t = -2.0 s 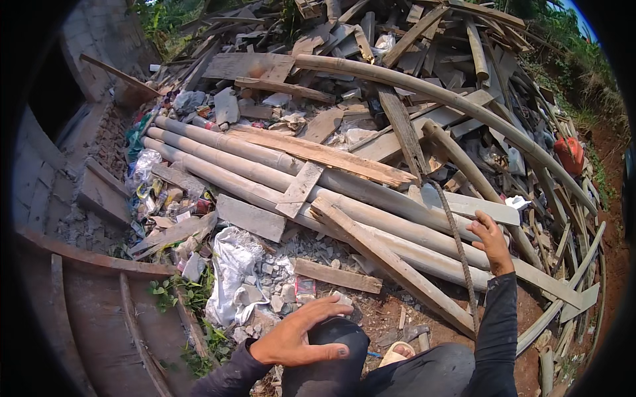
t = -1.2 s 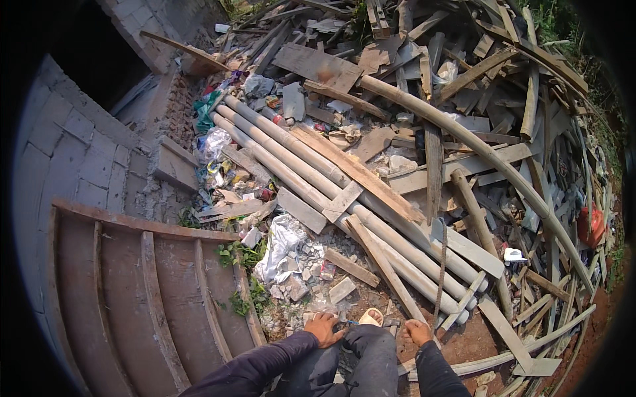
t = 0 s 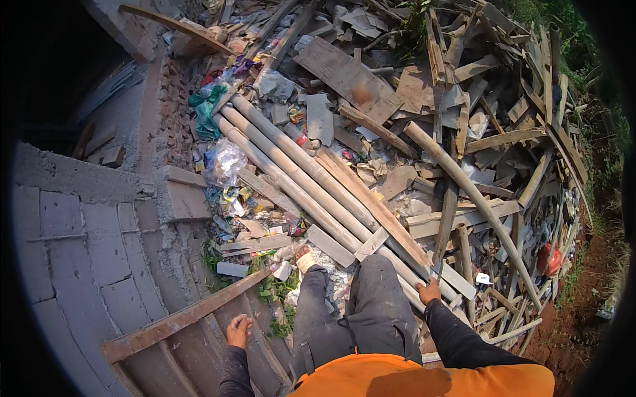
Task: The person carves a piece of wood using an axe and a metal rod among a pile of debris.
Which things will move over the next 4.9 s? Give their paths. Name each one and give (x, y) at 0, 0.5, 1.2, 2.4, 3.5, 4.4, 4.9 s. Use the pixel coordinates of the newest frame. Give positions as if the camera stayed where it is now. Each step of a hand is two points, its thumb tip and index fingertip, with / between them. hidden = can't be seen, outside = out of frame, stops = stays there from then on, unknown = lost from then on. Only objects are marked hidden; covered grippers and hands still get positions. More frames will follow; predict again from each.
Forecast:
short split piece of brown wood: (378, 129) (378, 129) (361, 129) (434, 285) (387, 265) (365, 257) (363, 262)
long weathered plank: (403, 303) (403, 303) (403, 303) (403, 303) (403, 303) (393, 282) (388, 284)
left hand: (245, 318)/(245, 315) (255, 306)/(256, 307) (282, 320)/(285, 325) (392, 289)/(398, 264) (404, 250)/(399, 248) (369, 265)/(364, 249) (368, 268)/(360, 256)
right hand: (415, 284)/(429, 278) (383, 181)/(396, 177) (363, 134)/(362, 123) (458, 287)/(455, 283) (407, 324)/(414, 321) (389, 289)/(398, 280) (400, 300)/(412, 295)

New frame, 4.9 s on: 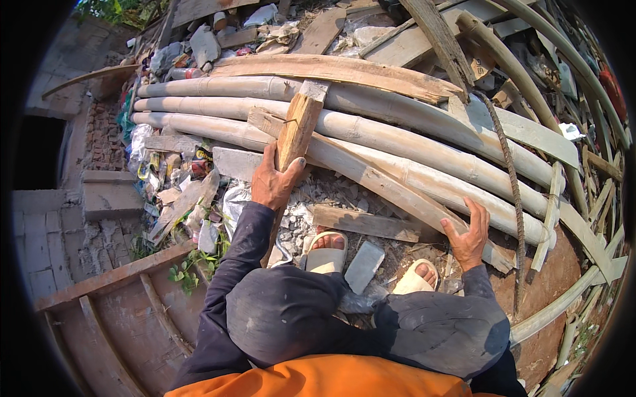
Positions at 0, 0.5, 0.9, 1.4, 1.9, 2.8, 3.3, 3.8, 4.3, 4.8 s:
short split piece of brown wood: (290, 154) (284, 164) (292, 159) (309, 150) (315, 148) (316, 152) (315, 143) (318, 139) (320, 134) (322, 129)
long weathered plank: (388, 188) (385, 175) stops
axe with wooden handle: hidden hidden hidden (477, 195) (322, 82) (341, 107) (351, 93) (358, 92) (374, 91) (377, 109)
left hand: (300, 161)/(279, 144) (277, 149)/(296, 160) (308, 159)/(293, 148) (316, 176)/(295, 159) (321, 175)/(300, 158) (322, 172)/(303, 154) (321, 169)/(303, 153) (321, 163)/(305, 148) (323, 161)/(305, 141) (328, 151)/(313, 135)
right hand: (443, 222)/(467, 198) (440, 293)/(438, 293) (442, 306)/(441, 304) (470, 208)/(469, 210) (320, 117)/(334, 96) (345, 120)/(367, 106) (347, 118)/(371, 105) (363, 113)/(385, 102) (377, 113)/(397, 104) (402, 124)/(399, 106)

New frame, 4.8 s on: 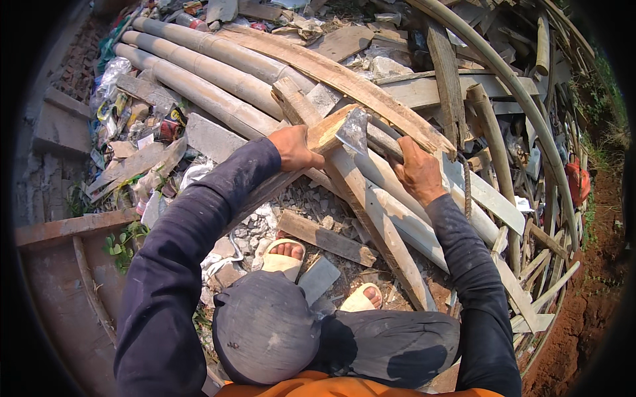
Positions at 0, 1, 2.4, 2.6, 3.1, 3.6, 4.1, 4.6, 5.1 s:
short split piece of brown wood: (318, 139) (318, 147) (290, 124) (295, 124) (299, 125) (300, 124) (307, 122) (306, 119) (258, 121)
axe with wooden handle: (378, 139) (390, 125) (381, 136) (363, 122) (360, 106) (389, 98) (366, 110) (362, 105) (406, 142)
left hand: (319, 163)/(303, 141) (311, 174)/(295, 146) (294, 148)/(273, 127) (299, 147)/(278, 126) (305, 147)/(284, 128) (302, 149)/(281, 130) (311, 148)/(292, 126) (309, 142)/(290, 120) (292, 65)/(287, 67)
right hand: (395, 160)/(399, 144) (384, 145)/(393, 145) (379, 157)/(383, 150) (368, 143)/(377, 130) (356, 125)/(368, 112) (365, 115)/(380, 95) (362, 129)/(372, 116) (360, 120)/(373, 112) (388, 159)/(396, 169)

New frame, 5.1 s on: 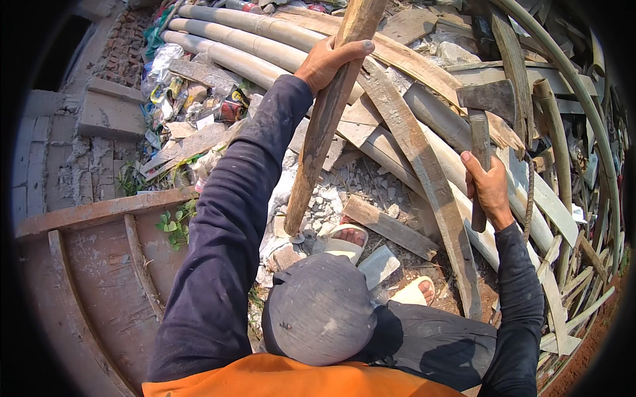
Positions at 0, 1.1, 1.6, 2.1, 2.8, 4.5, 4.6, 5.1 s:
short split piece of brown wood: (331, 104) (348, 123) (336, 117) (359, 120) (365, 130) (363, 137) (351, 139) (347, 126)
axe with wooden handle: (481, 139) (478, 170) (489, 166) (490, 157) (477, 155) (476, 127) (484, 137) (495, 144)
left hand: (367, 49)/(359, 50) (319, 161)/(297, 138) (319, 153)/(326, 131) (329, 146)/(346, 158) (326, 173)/(320, 148) (324, 178)/(320, 154) (323, 174)/(323, 154) (316, 152)/(323, 155)
right hand: (463, 155)/(469, 166) (472, 188)/(471, 182) (486, 184)/(482, 177) (486, 177)/(483, 166) (478, 171)/(472, 168) (474, 139)/(474, 148) (482, 148)/(479, 158) (481, 161)/(487, 152)

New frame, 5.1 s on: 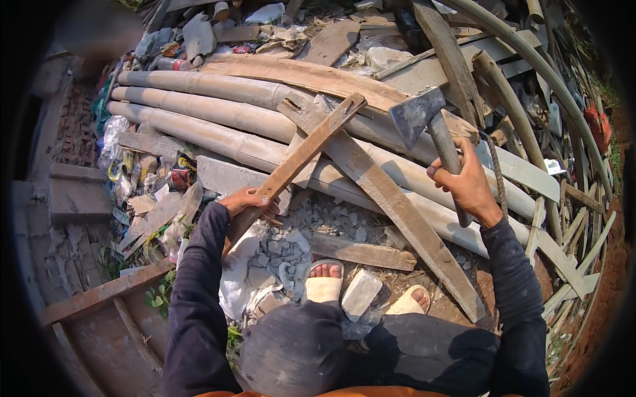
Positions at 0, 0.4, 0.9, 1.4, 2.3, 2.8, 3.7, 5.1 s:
short split piece of brown wood: (291, 167) (307, 162) (306, 164) (304, 166) (302, 169) (301, 172) (303, 162) (309, 179)
axe with wooden handle: (442, 142) (432, 100) (408, 107) (400, 111) (399, 111) (396, 115) (424, 104) (435, 138)
left hand: (267, 202)/(277, 201) (280, 209)/(273, 201) (278, 212)/(271, 203) (275, 213)/(269, 205) (277, 214)/(272, 205) (275, 212)/(271, 204) (276, 208)/(271, 209) (299, 214)/(279, 189)
right hand: (432, 166)/(437, 152) (412, 112)/(421, 112) (394, 124)/(410, 129) (388, 136)/(394, 131) (391, 135)/(396, 124) (389, 136)/(393, 130) (398, 108)/(403, 119) (429, 159)/(435, 149)

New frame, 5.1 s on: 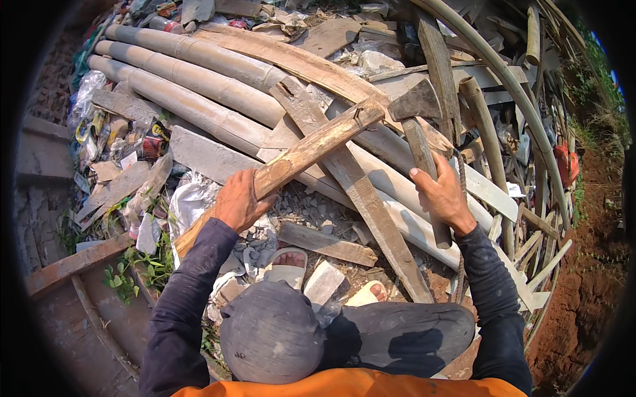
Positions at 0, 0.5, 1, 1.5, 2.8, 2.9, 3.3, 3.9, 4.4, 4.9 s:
axe with wooden handle: (419, 147) (464, 110) (493, 111) (469, 108) (445, 102) (476, 94) (439, 86) (393, 140) (375, 127) (403, 122)
left hand: (272, 200)/(255, 172) (279, 193)/(261, 168) (278, 192)/(260, 169) (280, 191)/(261, 167) (285, 189)/(260, 174) stops
right hand: (412, 165)/(416, 157) (438, 139)/(439, 128) (456, 123)/(447, 111) (437, 125)/(432, 126) (425, 127)/(428, 126) (424, 119)/(430, 113) (418, 112)/(422, 115) (388, 155)/(400, 154) (374, 144)/(389, 140) (402, 130)/(411, 150)

